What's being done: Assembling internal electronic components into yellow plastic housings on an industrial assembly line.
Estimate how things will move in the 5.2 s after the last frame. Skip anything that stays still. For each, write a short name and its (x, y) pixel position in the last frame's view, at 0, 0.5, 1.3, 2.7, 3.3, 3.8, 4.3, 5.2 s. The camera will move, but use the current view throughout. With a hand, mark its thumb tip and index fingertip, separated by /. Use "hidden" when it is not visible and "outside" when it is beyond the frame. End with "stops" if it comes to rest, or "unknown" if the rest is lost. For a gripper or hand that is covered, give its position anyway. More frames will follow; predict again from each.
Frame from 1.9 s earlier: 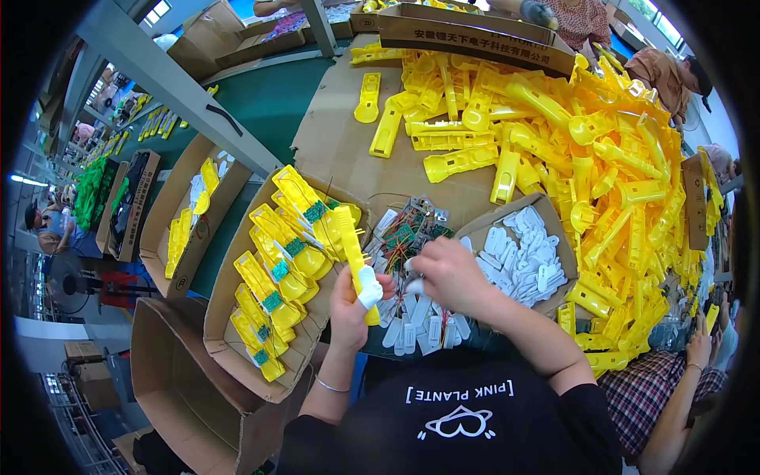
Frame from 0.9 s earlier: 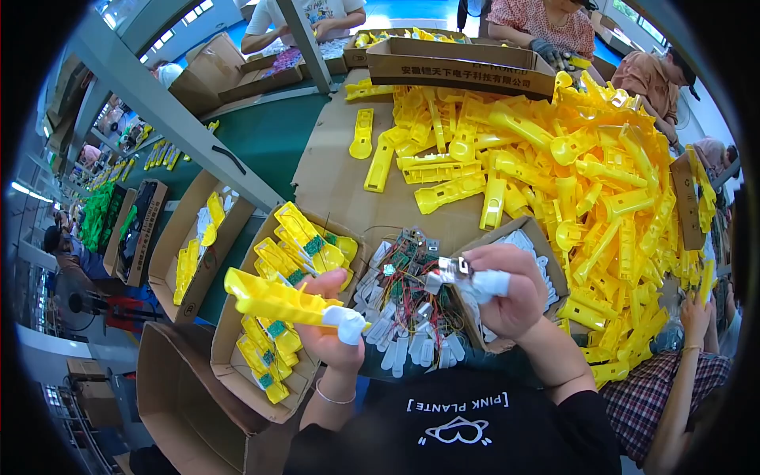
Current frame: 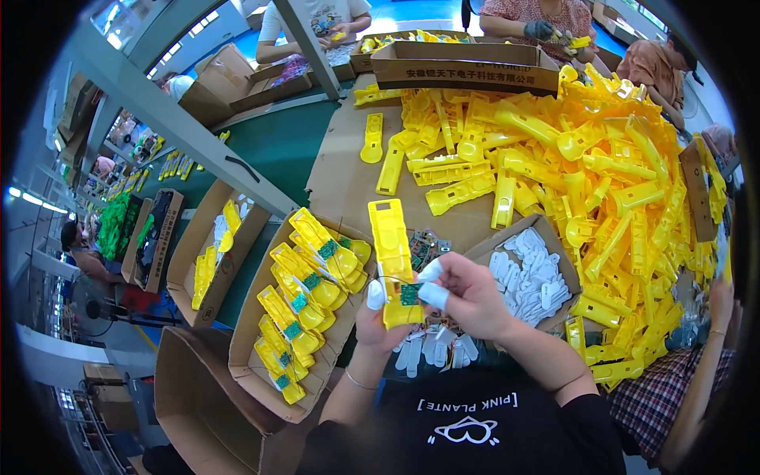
yellow plastic housing: (394, 261) (401, 260) (408, 257) (396, 245) (402, 258) (396, 271) (429, 285) (402, 298)
green circuit board with wires: (410, 293) (405, 300) (415, 298) (396, 283) (417, 304) (419, 303) (425, 319) (399, 337)
left hand: (367, 282)/(404, 257) (379, 291)/(408, 268) (400, 293)/(410, 270) (391, 289)/(379, 245) (436, 306)/(419, 274) (438, 312)/(413, 282) (433, 327)/(414, 278) (409, 344)/(403, 298)
right hand: (425, 293)/(426, 280) (421, 296)/(425, 288) (434, 307)/(430, 294) (477, 279)/(467, 275) (432, 321)/(444, 298) (430, 329)/(442, 304) (457, 273)/(447, 251) (415, 278)/(403, 249)

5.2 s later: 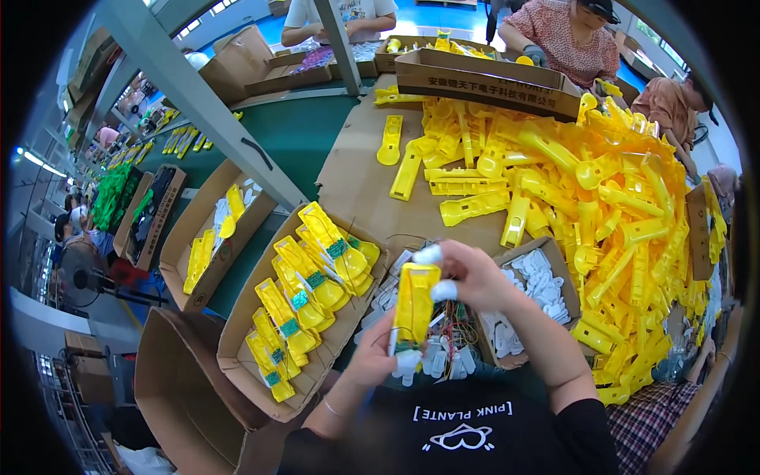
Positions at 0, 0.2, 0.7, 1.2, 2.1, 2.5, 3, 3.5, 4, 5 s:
yellow plastic housing: (414, 306) (304, 260) (317, 275) stops
green circuit board with wires: (407, 346) (317, 284) (324, 286) stops
yellow plastic housing: (474, 207) (475, 210) (428, 315) (425, 295) (437, 302) (428, 281) (424, 282) (364, 267) (382, 288) (387, 279)
small white plastic piece: hidden hidden hidden hidden (458, 289) (441, 273) (441, 303) hidden hidden hidden
left hand: (416, 353)/(415, 307) (337, 289)/(311, 261) (407, 279)/(399, 262) (445, 322)/(417, 298) (430, 326)/(421, 316) (446, 320)/(422, 272) (443, 325)/(417, 268) (389, 310)/(383, 264) (394, 315)/(395, 281) (379, 301)/(408, 269)
right hand: (430, 287)/(421, 258) (462, 217)/(457, 200) (479, 253)/(478, 245) (501, 283)/(502, 277) (457, 297)/(454, 293) (442, 287)/(445, 279) (445, 313)/(446, 305) (465, 274)/(463, 270) (452, 331)/(444, 326) (454, 336)/(458, 328)

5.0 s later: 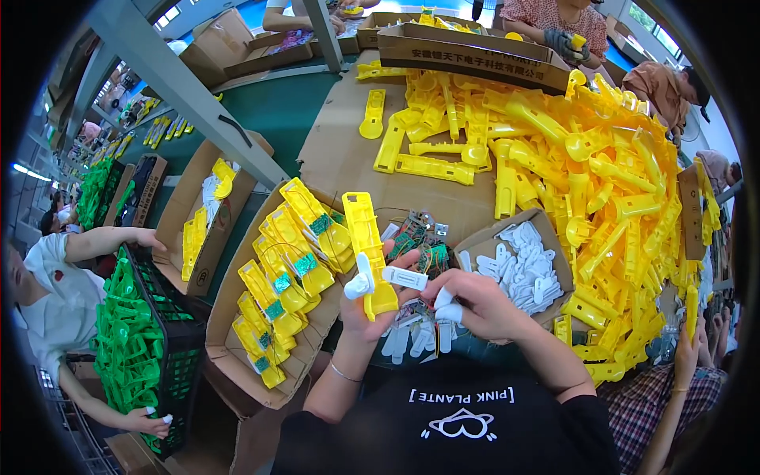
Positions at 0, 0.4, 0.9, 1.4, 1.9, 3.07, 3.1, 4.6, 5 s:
yellow plastic housing: (369, 254) (379, 267) (378, 256) (396, 256) (391, 248) (404, 248) (406, 247) (399, 223) (398, 234)
green circuit board with wires: (430, 297) (440, 271) (432, 273) (425, 275) (398, 290) (407, 292) (408, 291) (392, 262) (401, 279)
left hand: (362, 278)/(391, 244) (404, 311)/(399, 252) (374, 280)/(395, 246) (396, 295)/(394, 257) (369, 279)/(397, 252) (390, 284)/(409, 256) (395, 284)/(411, 256) (383, 263)/(377, 215) (410, 285)/(405, 248)
right hand: (443, 310)/(446, 302) (438, 281)/(443, 262) (446, 297)/(443, 281) (435, 277)/(445, 265) (417, 286)/(420, 275) (426, 309)/(424, 294) (428, 308)/(426, 294) (463, 314)/(454, 308) (484, 230)/(496, 225)

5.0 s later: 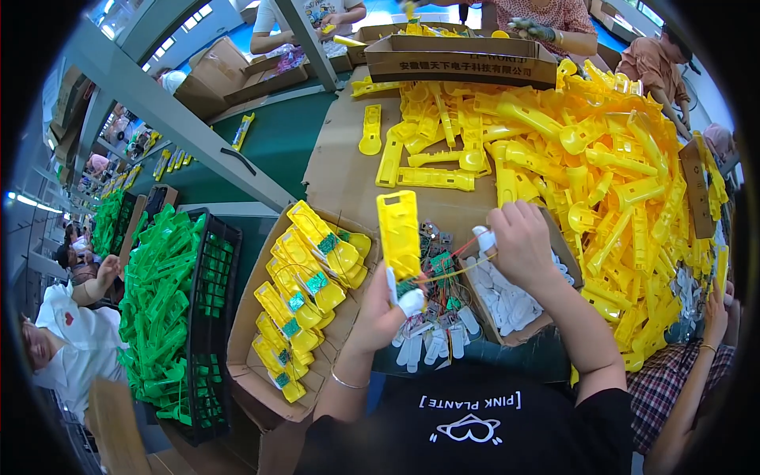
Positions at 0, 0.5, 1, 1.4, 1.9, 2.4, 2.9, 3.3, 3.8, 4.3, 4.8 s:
yellow plastic housing: (401, 246) (413, 251) (411, 267) (407, 269) (431, 280) (439, 299) (438, 297) (439, 298) (418, 301) (248, 348) (255, 354)
green circuit board with wires: (407, 289) (427, 297) (430, 302) (409, 297) (430, 320) (433, 339) (431, 336) (434, 332) (420, 334) (264, 365) (268, 369)
shallow cardboard tray: (119, 427) (119, 427) (119, 427) (119, 427) (119, 427) (119, 427) (119, 427) (119, 427) (119, 427) (282, 127) (278, 109)
bunch of yellow plastic housings: hidden (318, 106) (318, 106) (318, 106) (318, 106) (318, 106) (318, 106) (318, 106) (318, 106) (322, 104) (319, 85)
left hand: (416, 294)/(410, 259) (442, 300)/(433, 269) (444, 306)/(429, 280) (397, 293)/(424, 279) (429, 325)/(438, 278) (439, 351)/(442, 290) (439, 346)/(435, 285) (441, 342)/(443, 291) (429, 351)/(434, 290) (269, 359)/(238, 346) (265, 357)/(242, 347)
right hand: (486, 234)/(496, 228) (445, 316)/(450, 294) (438, 320)/(447, 302) (480, 267)/(474, 245) (458, 247)/(456, 233) (460, 254)/(456, 240) (456, 279)/(455, 248) (457, 275)/(459, 252) (436, 272)/(436, 249) (355, 105)/(357, 113) (400, 60)/(383, 74)

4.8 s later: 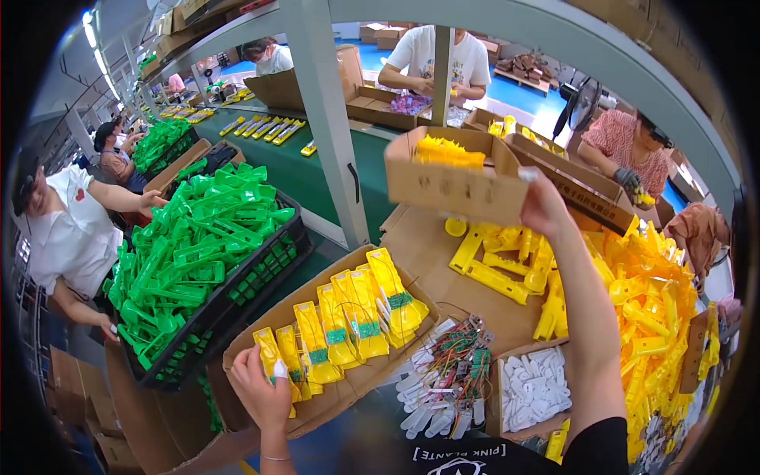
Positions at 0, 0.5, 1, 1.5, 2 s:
yellow plastic housing: (272, 361) (304, 375) stops
green circuit board with wires: (278, 380) (286, 381) (294, 381) (294, 381) hidden
shallow cardboard tray: (457, 175) (485, 300) (478, 330) (492, 326) (503, 317)
bunch of yellow plastic housings: (450, 153) (468, 278) (455, 288) (499, 203) (431, 190)
left hand: (279, 368)/(262, 347) (427, 327)/(427, 269) (421, 290)/(460, 269) (467, 230)/(480, 209) (440, 201)/(447, 200)
right hand: (529, 173)/(507, 175) (547, 383)/(539, 334) (533, 416)/(534, 366) (558, 395)/(549, 348) (478, 298)/(490, 278)

